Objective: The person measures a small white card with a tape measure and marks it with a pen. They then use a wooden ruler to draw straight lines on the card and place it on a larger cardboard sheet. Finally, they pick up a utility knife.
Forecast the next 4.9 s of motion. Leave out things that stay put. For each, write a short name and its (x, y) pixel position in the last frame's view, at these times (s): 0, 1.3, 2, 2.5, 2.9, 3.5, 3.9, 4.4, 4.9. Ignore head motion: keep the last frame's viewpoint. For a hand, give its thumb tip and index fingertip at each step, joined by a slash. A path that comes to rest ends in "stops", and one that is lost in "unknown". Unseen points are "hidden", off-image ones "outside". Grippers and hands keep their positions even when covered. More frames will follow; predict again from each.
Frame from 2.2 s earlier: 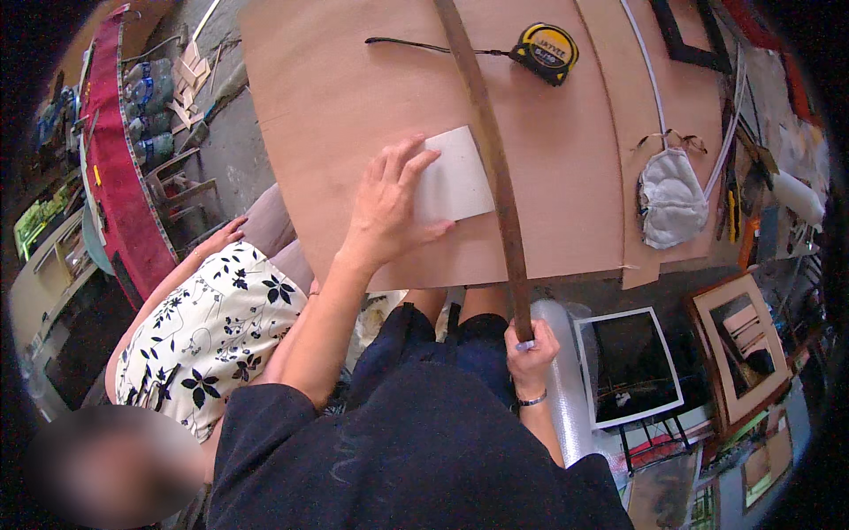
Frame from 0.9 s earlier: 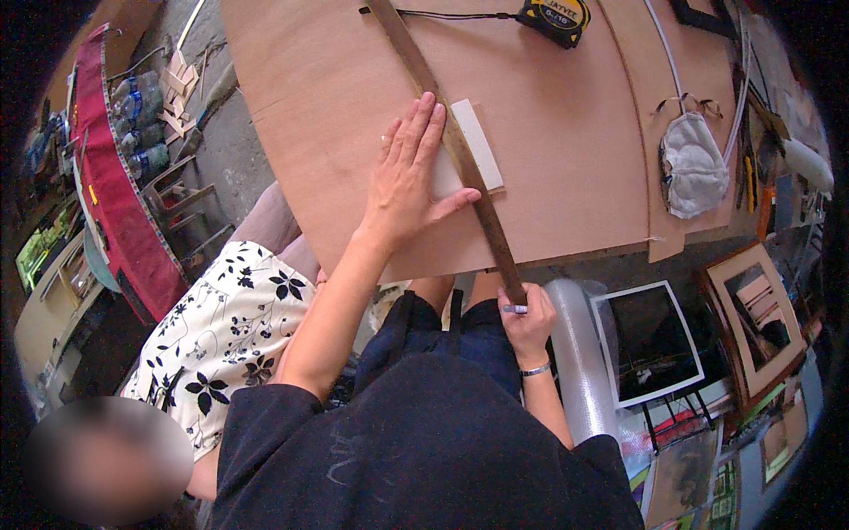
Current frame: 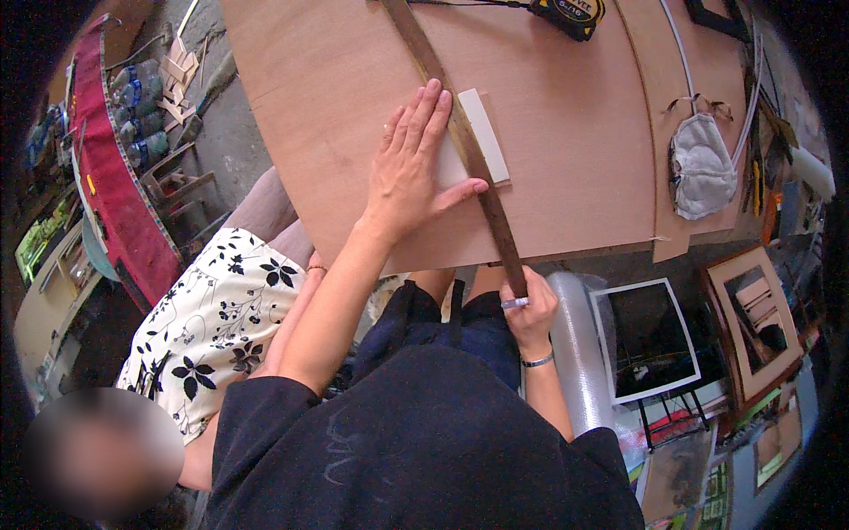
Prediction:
white and red marker pen: (513, 303) (509, 299) (509, 299) (508, 295) (587, 264) (652, 113) (624, 91) (626, 73) (685, 122)
clear plastic pen cap: hidden hidden hidden hidden (592, 251) hidden hidden hidden (599, 105)
right hand: (508, 282)/(519, 269) (500, 277)/(515, 263) (499, 277)/(515, 264) (497, 273)/(511, 262) (575, 282)/(585, 264) (635, 120)/(623, 103) (616, 107)/(600, 107) (617, 88)/(603, 85) (660, 112)/(674, 113)

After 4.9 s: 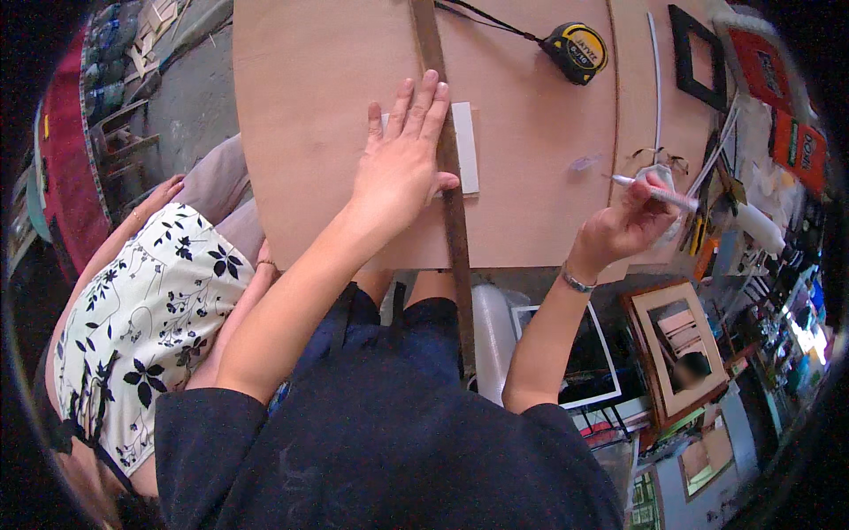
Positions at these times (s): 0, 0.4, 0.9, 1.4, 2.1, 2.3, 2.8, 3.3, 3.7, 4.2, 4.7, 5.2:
small white card: (458, 150) (458, 150) (458, 150) (458, 150) (458, 150) (458, 150) (436, 154) (414, 151) (426, 153) (435, 155) stops
long brown ruler: (448, 159) (449, 161) (449, 162) (451, 161) (454, 160) (452, 160) (460, 151) (488, 157) (455, 158) (443, 151) stops
white and red marker pen: (657, 193) (512, 161) (507, 157) (506, 180) (510, 223) (544, 249) (503, 313) (532, 326) (496, 319) (486, 311) (481, 308) (482, 304)
right hand: (638, 180)/(649, 182) (491, 151)/(498, 136) (485, 144)/(489, 137) (483, 171)/(488, 162) (492, 212)/(496, 201) (520, 237)/(526, 223) (469, 303)/(495, 294) (494, 314)/(521, 305) (462, 307)/(488, 299) (453, 301)/(476, 294) (450, 297)/(474, 290) (451, 296)/(475, 279)

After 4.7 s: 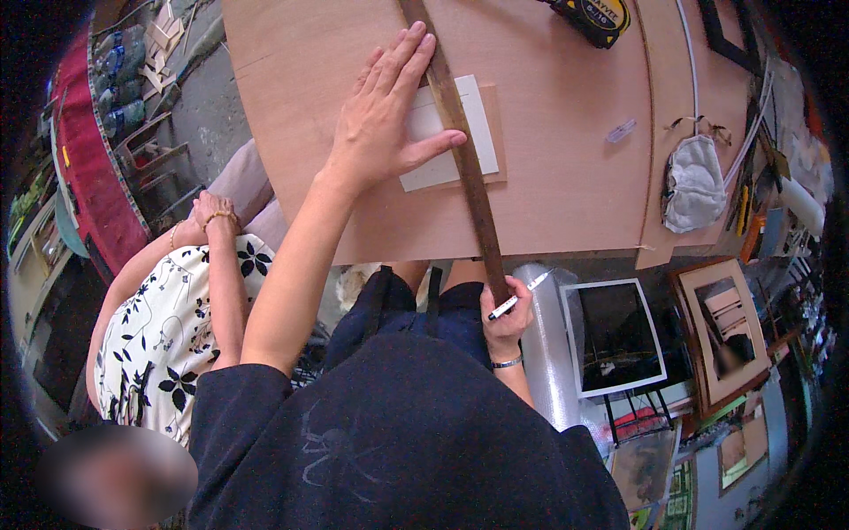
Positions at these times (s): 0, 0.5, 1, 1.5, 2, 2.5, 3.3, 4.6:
long brown ruler: (459, 129) (464, 134) (463, 134) (463, 141) (466, 197) (486, 251) (472, 312) (483, 307)
white and red marker pen: (517, 297) (518, 292) (517, 292) (518, 299) (514, 322) (519, 347) (530, 350) (513, 346)
right hand: (485, 285)/(509, 277) (486, 285)/(510, 266) (484, 284)/(508, 266) (486, 292)/(510, 273) (486, 315)/(508, 301) (495, 342)/(513, 330) (521, 343)/(529, 333) (503, 341)/(508, 333)

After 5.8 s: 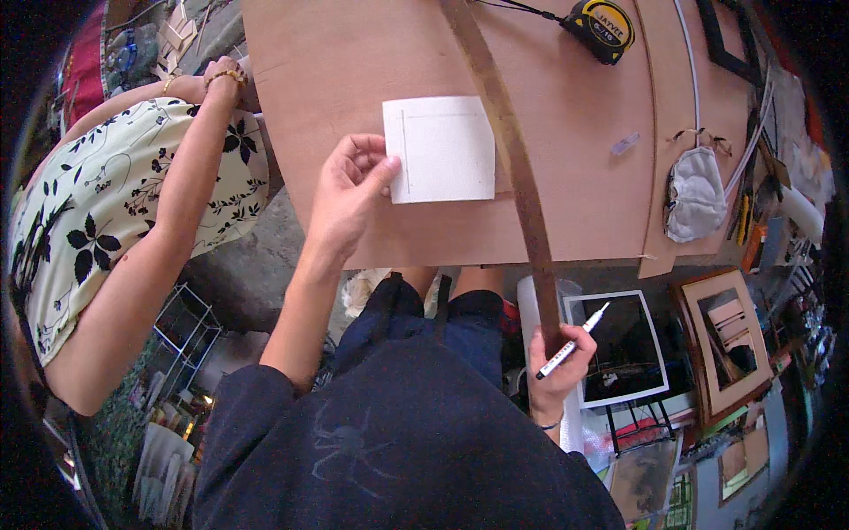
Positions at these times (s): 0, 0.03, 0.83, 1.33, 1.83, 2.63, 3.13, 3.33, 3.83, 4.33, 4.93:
small white card: (439, 148) (442, 153) (463, 129) stops
long brown ruler: (511, 146) (509, 147) (471, 128) (475, 125) (480, 129) (482, 127) (479, 128) (481, 123) (481, 124) (482, 132) (484, 125)
white and red marker pen: (573, 342) (568, 340) (523, 296) stops
left hand: (395, 154)/(387, 145) (399, 161)/(390, 149) (469, 112)/(451, 11) (475, 109)/(456, 10) (479, 110)/(451, 16) (483, 119)/(452, 17) unknown
right hand: (536, 333)/(566, 327) (530, 333)/(561, 327) (489, 287)/(518, 284) (490, 284)/(518, 282) (491, 283)/(520, 280) (493, 274)/(518, 277) stops

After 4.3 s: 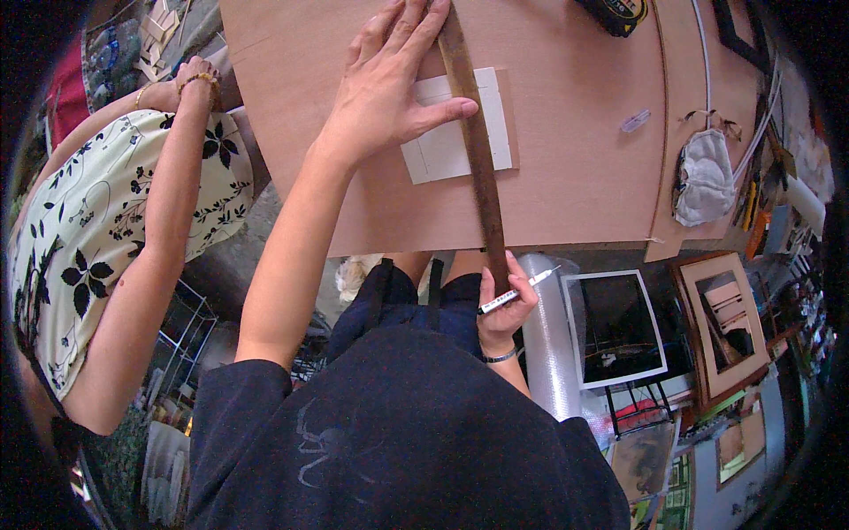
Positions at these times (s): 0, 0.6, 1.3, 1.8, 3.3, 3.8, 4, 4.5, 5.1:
small white card: (455, 125) (455, 125) (455, 125) (455, 125) (456, 130) (445, 135) (425, 134) (452, 133) (452, 133)
long brown ruler: (474, 123) (474, 119) (474, 136) (477, 140) (470, 131) (528, 145) (522, 145) (476, 138) (466, 142)
white and red marker pen: (516, 290) (515, 289) (564, 301) (539, 135) (522, 310) (580, 343) (574, 343) (525, 324) (519, 321)
right hand: (483, 273)/(511, 277) (483, 271)/(509, 276) (546, 307)/(565, 275) (505, 118)/(514, 104) (486, 298)/(517, 292) (544, 332)/(576, 325) (535, 333)/(568, 326) (495, 305)/(520, 308) (489, 306)/(515, 306)

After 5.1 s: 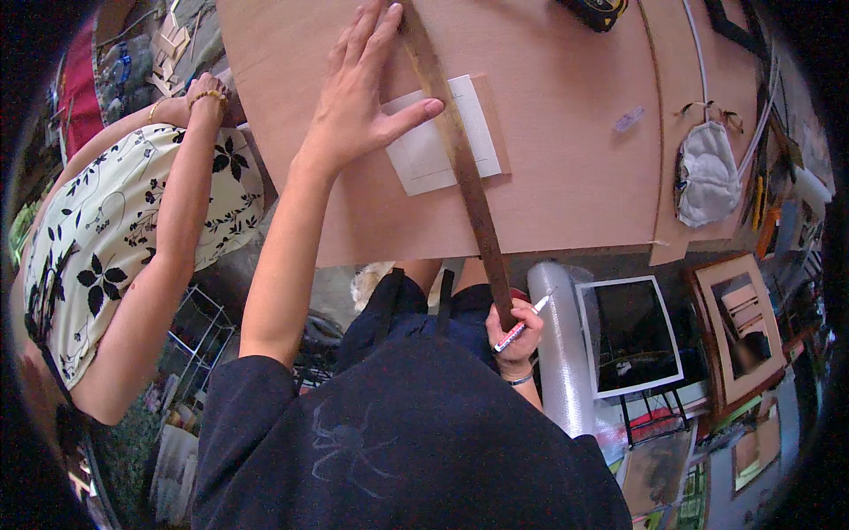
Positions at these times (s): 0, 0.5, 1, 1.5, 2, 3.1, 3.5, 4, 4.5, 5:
white and red marker pen: (521, 325) (527, 314) (527, 307) (522, 307) stops
left hand: (441, 105)/(408, 5) (448, 103)/outside (445, 104)/(394, 0) (447, 106)/(392, 2) (450, 128)/(394, 7) unknown
right hand: (492, 310)/(517, 309) (494, 301)/(520, 299) (496, 295)/(522, 292) (493, 293)/(519, 290) stops

